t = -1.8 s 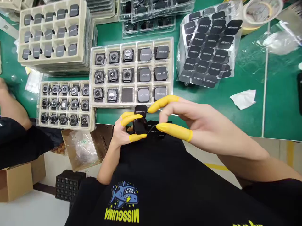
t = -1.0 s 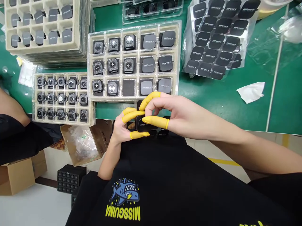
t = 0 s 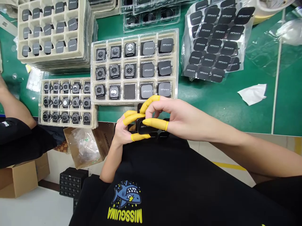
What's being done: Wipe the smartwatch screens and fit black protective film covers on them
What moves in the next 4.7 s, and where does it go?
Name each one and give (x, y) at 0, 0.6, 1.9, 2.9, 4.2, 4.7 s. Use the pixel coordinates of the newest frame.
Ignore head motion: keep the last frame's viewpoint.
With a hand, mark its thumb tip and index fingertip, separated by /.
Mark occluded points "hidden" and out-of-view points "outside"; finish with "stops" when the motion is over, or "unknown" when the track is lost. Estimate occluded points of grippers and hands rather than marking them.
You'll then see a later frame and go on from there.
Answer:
black smartwatch: (143, 126) (143, 126) (133, 103) (128, 91) stops
black smartwatch: (130, 70) (130, 70) (130, 70) (129, 70) (144, 128) (139, 126)
black protective film cover: (145, 127) (146, 127) (133, 103) (128, 91) stops
clear sheet of black covers: (155, 132) (155, 132) (139, 124) (128, 123) (151, 125) (149, 122)
left hand: (149, 142)/(143, 117) (150, 142)/(143, 116) (132, 133)/(124, 115) (117, 123)/(121, 120) (150, 138)/(143, 115) (149, 136)/(139, 116)
right hand: (144, 121)/(149, 124) (144, 121)/(149, 124) (133, 96)/(129, 96) (129, 77)/(128, 69) (142, 122)/(144, 122) (154, 125)/(160, 130)

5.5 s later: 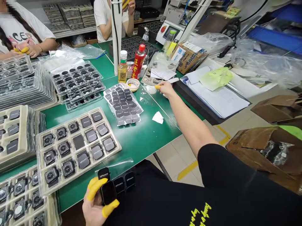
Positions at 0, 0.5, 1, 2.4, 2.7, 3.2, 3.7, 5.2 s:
black smartwatch: (109, 193) (104, 190) (104, 185) (98, 199) (98, 199) (95, 202) (94, 207) (84, 215)
clear sheet of black covers: (118, 181) (114, 180) (118, 174) (116, 194) (118, 194) (118, 199) (116, 203) (109, 197)
white wiping cloth: (158, 117) (158, 117) (150, 131) (104, 190) (110, 185) (104, 184) (103, 199) (105, 184)
left hand: (115, 197)/(104, 182) (111, 195)/(99, 181) (120, 194)/(105, 173) (121, 210)/(104, 183) (117, 211)/(101, 183) (116, 213)/(99, 185) (115, 214)/(100, 188) (109, 222)/(90, 193)
right hand: (153, 86)/(156, 84) (158, 101)/(157, 99) (150, 132)/(149, 130) (111, 193)/(107, 195) (119, 187)/(102, 198) (112, 186)/(103, 191) (110, 198)/(100, 204) (113, 181)/(92, 194)

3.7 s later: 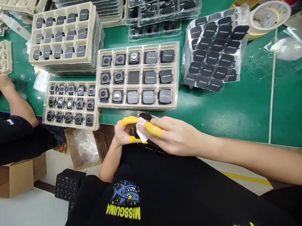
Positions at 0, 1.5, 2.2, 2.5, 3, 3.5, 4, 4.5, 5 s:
black smartwatch: (138, 131) (131, 130) (132, 130) (133, 130) (130, 130) (140, 132) (142, 141) (146, 141) (148, 141)
clear sheet of black covers: (151, 141) (146, 133) (146, 135) (149, 124) (146, 130) (157, 130) (160, 137) (157, 135) (162, 134)
white wiping cloth: (142, 131) (154, 121) (148, 123) (140, 138) (214, 89) (246, 106) stops
left hand: (146, 146)/(139, 122) (139, 146)/(130, 121) (140, 146)/(131, 122) (139, 145)/(134, 121) (139, 146)/(128, 121) (147, 149)/(138, 122) (146, 161)/(145, 131) (151, 158)/(150, 133) (154, 155)/(152, 133)
right hand: (151, 134)/(139, 132) (161, 124)/(142, 120) (155, 126)/(139, 126) (146, 140)/(134, 138) (227, 99)/(217, 86) (244, 103)/(266, 83) (159, 124)/(162, 128) (156, 122)/(161, 129) (153, 118)/(152, 115)

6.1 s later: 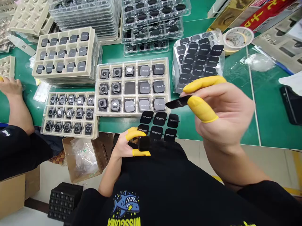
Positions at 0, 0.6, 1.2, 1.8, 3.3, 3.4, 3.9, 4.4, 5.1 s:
black smartwatch: (144, 144) (139, 135) (140, 136) (140, 137) (140, 137) (140, 137) (141, 138) (137, 139) (129, 88)
black protective film cover: (178, 102) (142, 134) (140, 135) (139, 136) (139, 137) (140, 137) (141, 138) (137, 139) (129, 88)
clear sheet of black covers: (158, 126) (147, 117) (148, 117) (148, 116) (148, 117) (148, 117) (148, 117) (139, 118) (125, 140)
left hand: (151, 159)/(146, 136) (144, 152)/(139, 126) (145, 153)/(139, 127) (146, 153)/(140, 127) (145, 152)/(140, 128) (146, 151)/(140, 128) (145, 153)/(139, 129) (145, 148)/(136, 130) (119, 148)/(120, 143)
right hand: (186, 100)/(187, 102) (145, 134)/(149, 138) (143, 134)/(146, 138) (142, 134)/(146, 138) (143, 133)/(144, 137) (144, 133)/(143, 130) (134, 143)/(142, 134) (134, 136)/(135, 135) (126, 84)/(127, 87)

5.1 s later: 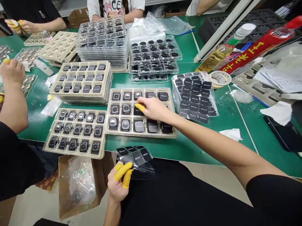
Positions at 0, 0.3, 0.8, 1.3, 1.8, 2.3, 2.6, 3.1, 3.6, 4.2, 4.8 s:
black smartwatch: (138, 95) (138, 95) (138, 95) (148, 159) (147, 159) (149, 165) (151, 169) (147, 164) (143, 165) (152, 176) (154, 158)
clear sheet of black covers: (135, 161) (136, 158) (138, 156) (140, 146) (142, 147) (147, 146) (148, 145) (147, 146) (147, 151) (158, 160) (162, 149)
clear screen film: hidden hidden hidden hidden hidden hidden (151, 171) (148, 163) (201, 139) hidden hidden
left hand: (129, 171)/(131, 165) (128, 171)/(131, 165) (129, 167)/(135, 164) (148, 172)/(142, 155) (153, 176)/(143, 153) (158, 184)/(147, 154) (159, 179)/(149, 154) (156, 172)/(148, 151) (151, 175)/(140, 157) (154, 179)/(144, 161) (160, 166)/(150, 148)
right hand: (136, 106)/(136, 108) (138, 97)/(139, 94) (137, 98)/(137, 90) (142, 166)/(142, 157) (149, 158)/(146, 156) (149, 163)/(148, 162) (148, 162)/(149, 163) (153, 159)/(146, 156) (204, 137)/(205, 138) unknown

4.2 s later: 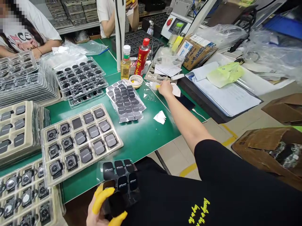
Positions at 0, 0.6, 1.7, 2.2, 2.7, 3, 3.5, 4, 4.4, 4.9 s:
black smartwatch: (117, 204) (111, 184) (106, 186) (108, 190) (108, 188) (109, 188) (111, 191) (106, 187) (106, 187) (107, 190)
clear sheet of black covers: (120, 180) (117, 167) (116, 176) (114, 170) (112, 169) (114, 171) (114, 174) (113, 171) (115, 182) (110, 173)
white wiping cloth: (160, 117) (160, 121) (107, 169) (103, 192) (106, 191) (111, 191) (109, 199) (112, 189) (104, 175) (105, 194)
left hand: (120, 205)/(108, 191) (118, 189)/(107, 175) (116, 200)/(105, 175) (119, 204)/(110, 176) (115, 204)/(107, 174) (117, 207)/(108, 176) (118, 207)/(112, 177) (114, 205)/(104, 175) (115, 205)/(105, 176) (115, 205)/(105, 178)

